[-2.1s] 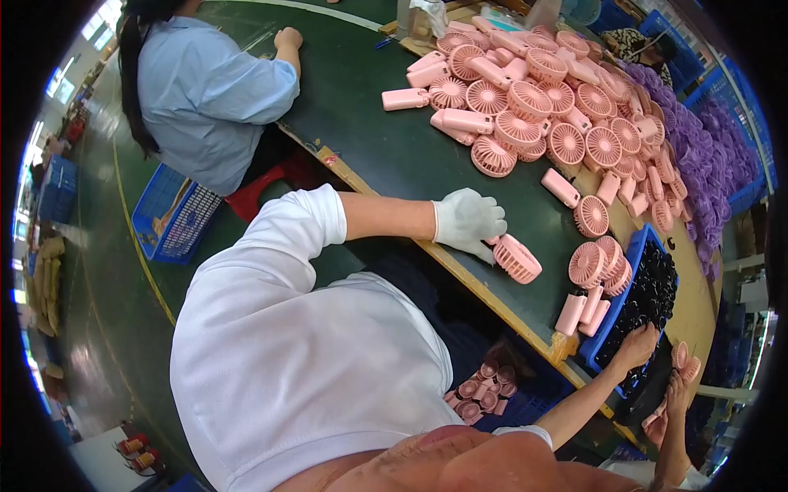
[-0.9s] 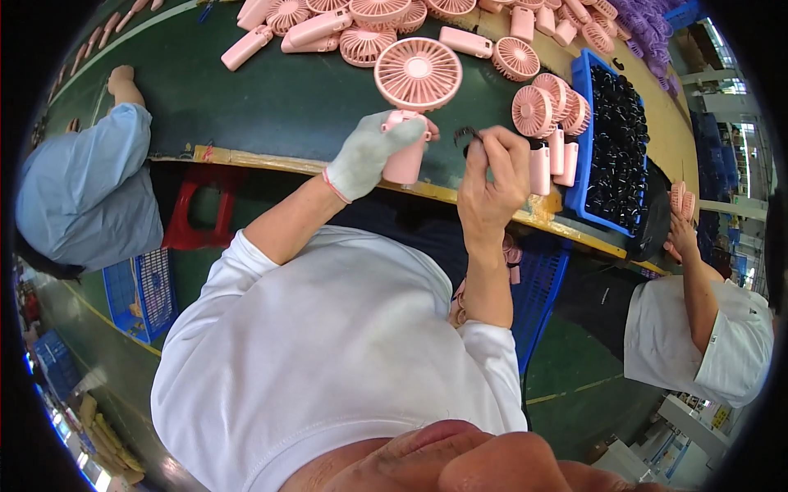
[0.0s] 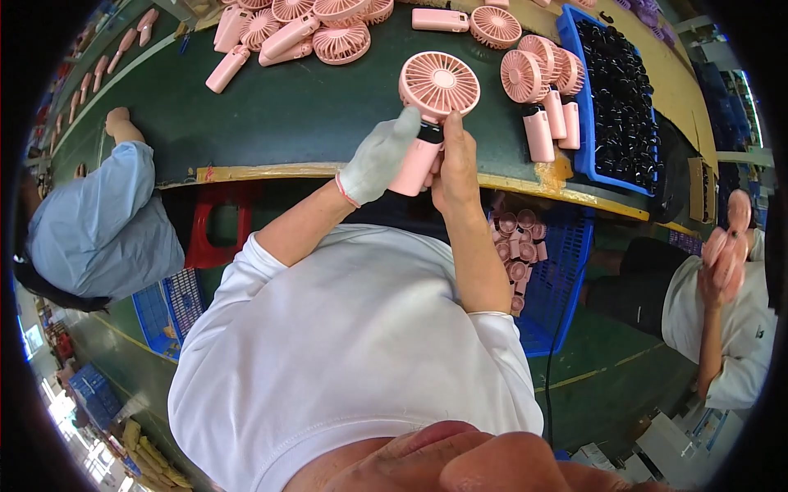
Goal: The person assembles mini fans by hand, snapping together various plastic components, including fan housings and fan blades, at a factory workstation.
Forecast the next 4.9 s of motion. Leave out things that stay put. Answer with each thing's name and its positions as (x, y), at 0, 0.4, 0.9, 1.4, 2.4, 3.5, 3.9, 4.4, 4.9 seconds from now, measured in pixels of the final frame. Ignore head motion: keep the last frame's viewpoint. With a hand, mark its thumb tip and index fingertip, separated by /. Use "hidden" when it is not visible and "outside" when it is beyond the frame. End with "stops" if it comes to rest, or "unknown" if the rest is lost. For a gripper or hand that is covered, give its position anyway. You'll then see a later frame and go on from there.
pink mini fan: (430, 117) (476, 108) (519, 107) (512, 104) stops
pink mini fan: (472, 23) (472, 23) (474, 23) (458, 6) (397, 111) (416, 104) (424, 115) (455, 152) (516, 179)
black plastic clip: (431, 132) (479, 122) (523, 115) (511, 118) stops
black plastic clip: hidden hidden hidden hidden (631, 123) (404, 141) (401, 143) (447, 160) (495, 179)
left hand: (414, 111)/(434, 144) (431, 96)/(454, 110) (431, 31)/(438, 10) (443, 12)/(452, 21) (387, 136)/(367, 107) (410, 145)/(411, 135) (422, 144)/(415, 152) (421, 147)/(432, 153) (475, 205)/(470, 159)
right hand: (458, 112)/(416, 130) (450, 116)/(468, 106) (504, 117)/(525, 122) (596, 129)/(606, 133) (632, 130)/(635, 125) (413, 151)/(418, 139) (463, 133)/(422, 125) (428, 162)/(445, 138) (523, 206)/(466, 127)

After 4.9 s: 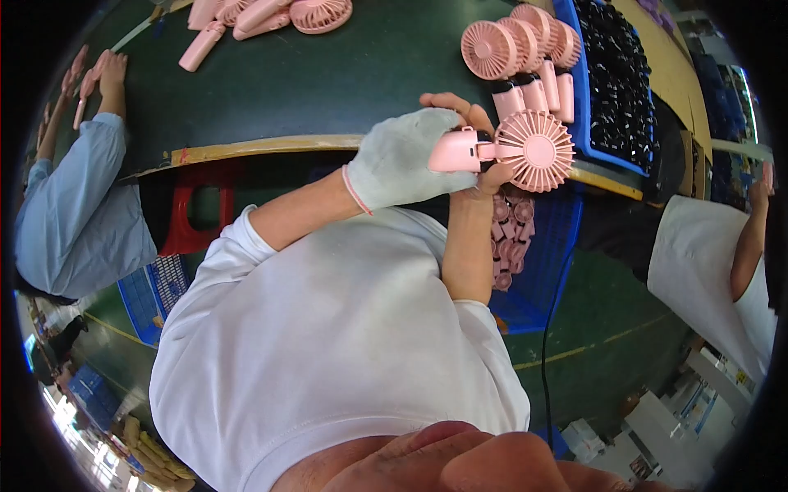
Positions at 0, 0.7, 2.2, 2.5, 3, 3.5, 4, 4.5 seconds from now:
pink mini fan: (507, 150) (476, 79) hidden hidden hidden hidden hidden hidden
pink mini fan: (273, 10) (273, 10) (361, 67) (378, 84) (390, 85) (382, 86) (380, 77) (374, 74)
black plastic clip: (485, 150) (485, 92) hidden hidden hidden hidden hidden hidden
left hand: (463, 177)/(458, 129) (315, 64)/(293, 40) (339, 84)/(332, 56) (351, 99)/(335, 81) (366, 101)/(344, 82) (363, 97)/(344, 81) (362, 88)/(338, 76) (358, 86)/(335, 77)
right hand: (516, 179)/(454, 95) (474, 104)/(499, 86) (461, 221)/(464, 229) (478, 192)/(477, 198) (567, 158)/(581, 158) (565, 123)/(563, 123) (570, 105)/(574, 102) (590, 92)/(597, 85)

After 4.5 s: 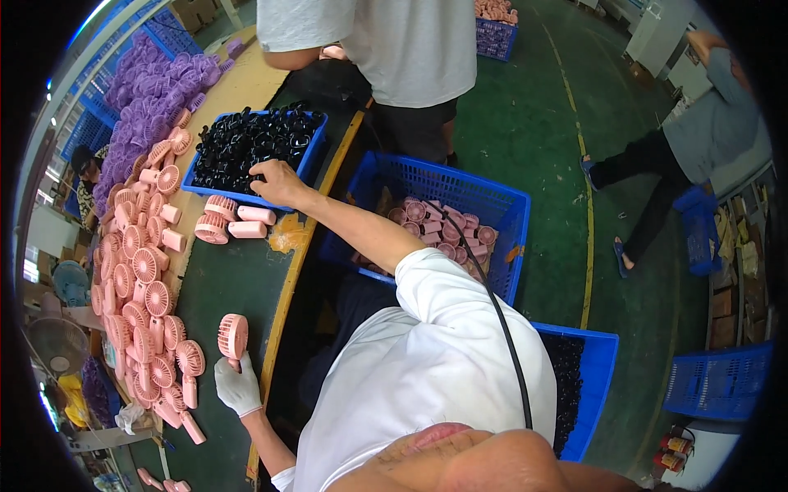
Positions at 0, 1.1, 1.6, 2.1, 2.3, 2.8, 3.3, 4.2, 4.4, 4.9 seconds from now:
pink mini fan: (233, 343) (205, 344) (224, 339) (219, 267) (220, 240) (221, 251) stops
pink mini fan: (190, 369) (190, 369) (190, 369) (190, 369) (192, 366) (202, 364) (236, 366) (200, 396) (199, 385) (220, 355)
black plastic clip: hidden (220, 363) (239, 352) (231, 306) (229, 289) (226, 251) stops
black plastic clip: hidden hidden hidden hidden hidden hidden (237, 166) (237, 354) (229, 370) (236, 353)
left hand: (240, 354)/(231, 365) (234, 341)/(238, 345) (227, 353)/(251, 347) (211, 356)/(200, 357) (195, 372)/(184, 377) (203, 369)/(202, 380) (247, 377)/(229, 375) (203, 400)/(209, 388) (207, 393)/(216, 377) (242, 361)/(244, 361)
right hand: (253, 184)/(250, 172) (232, 346)/(237, 351) (235, 339)/(241, 348) (227, 277)/(231, 257) (233, 246)/(232, 231) (250, 141)/(264, 132) (233, 179)/(233, 152) (242, 365)/(234, 355) (243, 381)/(233, 371) (243, 355)/(250, 357)

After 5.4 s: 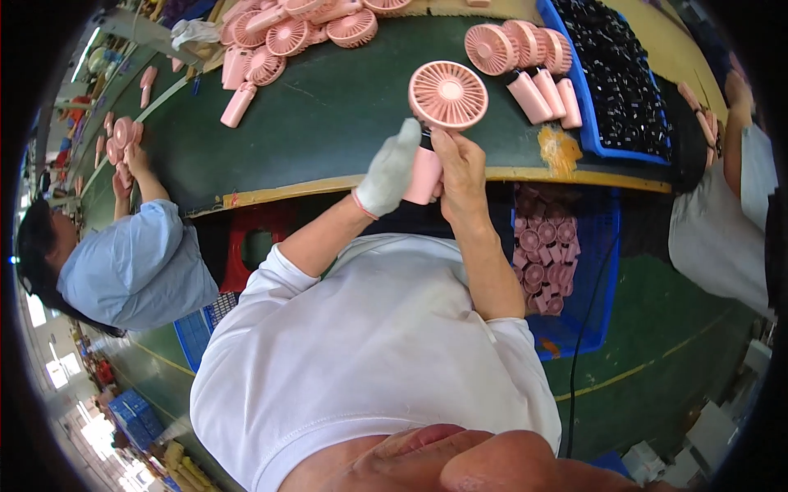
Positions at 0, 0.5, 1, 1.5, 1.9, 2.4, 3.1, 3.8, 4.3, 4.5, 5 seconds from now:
pink mini fan: (507, 68) (507, 68) (507, 68) (507, 68) (507, 68) (507, 68) (507, 68) (507, 68) (507, 68) (511, 67) (550, 190)
pink mini fan: (440, 121) (483, 86) (492, 77) (492, 77) (492, 77) (492, 77) (492, 77) (492, 77) (492, 77) (487, 73) (521, 205)
pink mini fan: (339, 32) (339, 32) (353, 52) (361, 97) (366, 116) (328, 90) (378, 107) (407, 132) (467, 91) (453, 88) (477, 225)
pink mini fan: hidden hidden hidden hidden hidden hidden (315, 100) (315, 100) (384, 84) (373, 79) (370, 77)
black plastic clip: (511, 76) (511, 76) (511, 76) (511, 76) (511, 76) (511, 76) (511, 76) (511, 76) (525, 128) (530, 151) (539, 208)
black plastic clip: (428, 140) (486, 99) (496, 86) (496, 86) (496, 86) (496, 86) (496, 86) (496, 86) (504, 140) (506, 164) (509, 223)
black plastic clip: hidden hidden hidden hidden (631, 72) (444, 120) (375, 129) (423, 156) (452, 196) (462, 211) (485, 246)
left hand: (407, 121)/(434, 158) (382, 67)/(360, 49) (360, 60)/(345, 37) (358, 109)/(349, 87) (363, 130)/(348, 109) (314, 105)/(331, 104) (376, 122)/(384, 146) (393, 149)/(390, 120) (372, 97)/(348, 83) (374, 93)/(350, 79) (382, 99)/(356, 82)
right hand: (435, 132)/(421, 138) (472, 101)/(487, 95) (581, 68)/(591, 72) (634, 92)/(636, 90) (632, 78)/(631, 74) (456, 126)/(449, 108) (389, 147)/(389, 133) (387, 151)/(400, 117) (462, 104)/(489, 91) (454, 116)/(471, 96) (481, 251)/(498, 238)

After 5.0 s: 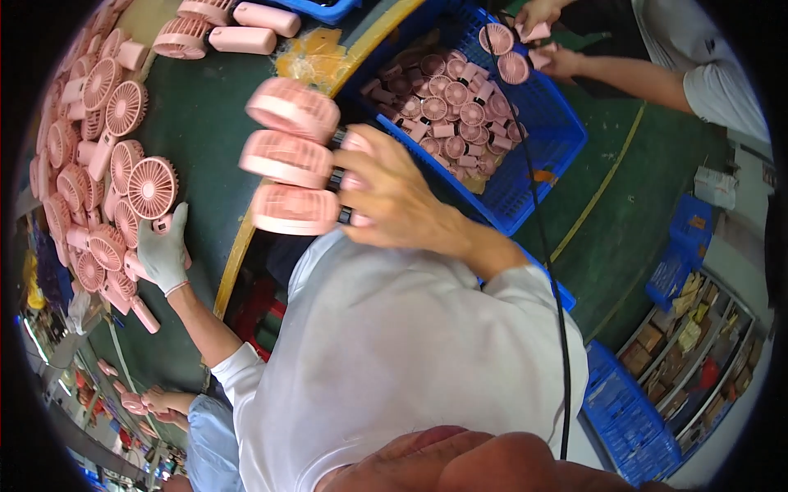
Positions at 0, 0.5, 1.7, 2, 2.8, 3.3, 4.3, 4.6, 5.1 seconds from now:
pink mini fan: (316, 121) (435, 99) hidden hidden hidden hidden hidden hidden hidden
pink mini fan: (314, 164) (422, 107) hidden hidden hidden hidden hidden hidden hidden
pink mini fan: (318, 210) (412, 119) hidden hidden hidden hidden hidden hidden hidden
pink mini fan: (156, 207) (179, 225) (187, 204) (187, 198) (181, 204) (144, 225) (177, 194) (173, 187) (170, 206)
left hand: (178, 206)/(158, 217) (196, 220)/(173, 234) (206, 212)/(188, 230) (210, 206)/(193, 221) (203, 201)/(190, 216) (153, 225)/(171, 213) (204, 200)/(207, 190) (211, 194)/(203, 187) (204, 206)/(201, 193)
right hand: (350, 219)/(346, 198) (415, 135)/(426, 129) outside outside outside outside outside outside outside

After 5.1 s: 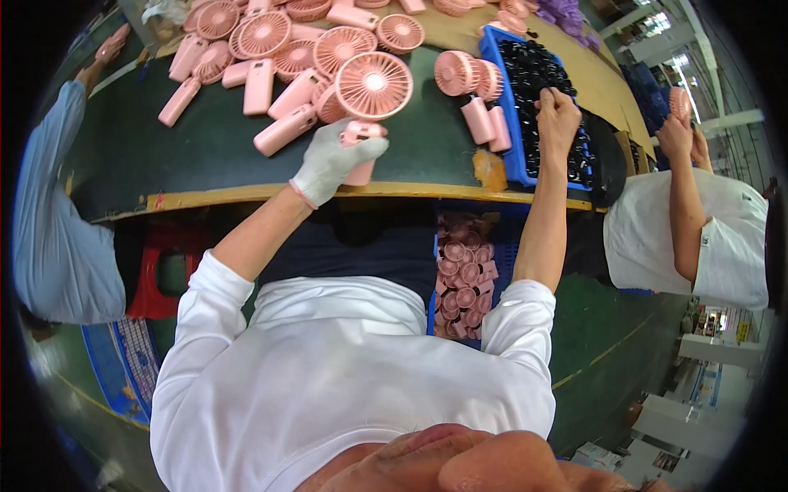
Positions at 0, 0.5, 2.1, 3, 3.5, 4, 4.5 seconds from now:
pink mini fan: (368, 108) (392, 121) (452, 95) stops
pink mini fan: (315, 113) (315, 113) (360, 126) (348, 108) (361, 129) (378, 137) (386, 137)
black plastic clip: (542, 96) (378, 135) (455, 104) stops
black plastic clip: hidden hidden hidden (525, 109) (361, 144) (358, 153) (389, 150)
left hand: (383, 143)/(380, 135) (392, 139)/(390, 162) (345, 148)/(326, 126) (345, 117)/(341, 134) (349, 126)/(367, 162) (381, 156)/(378, 171) (380, 144)/(381, 165)
right hand: (542, 93)/(541, 93) (393, 156)/(396, 143) (569, 134)/(572, 131) (524, 115)/(524, 108) (362, 159)/(364, 147) (412, 142)/(366, 157) (406, 127)/(372, 145)

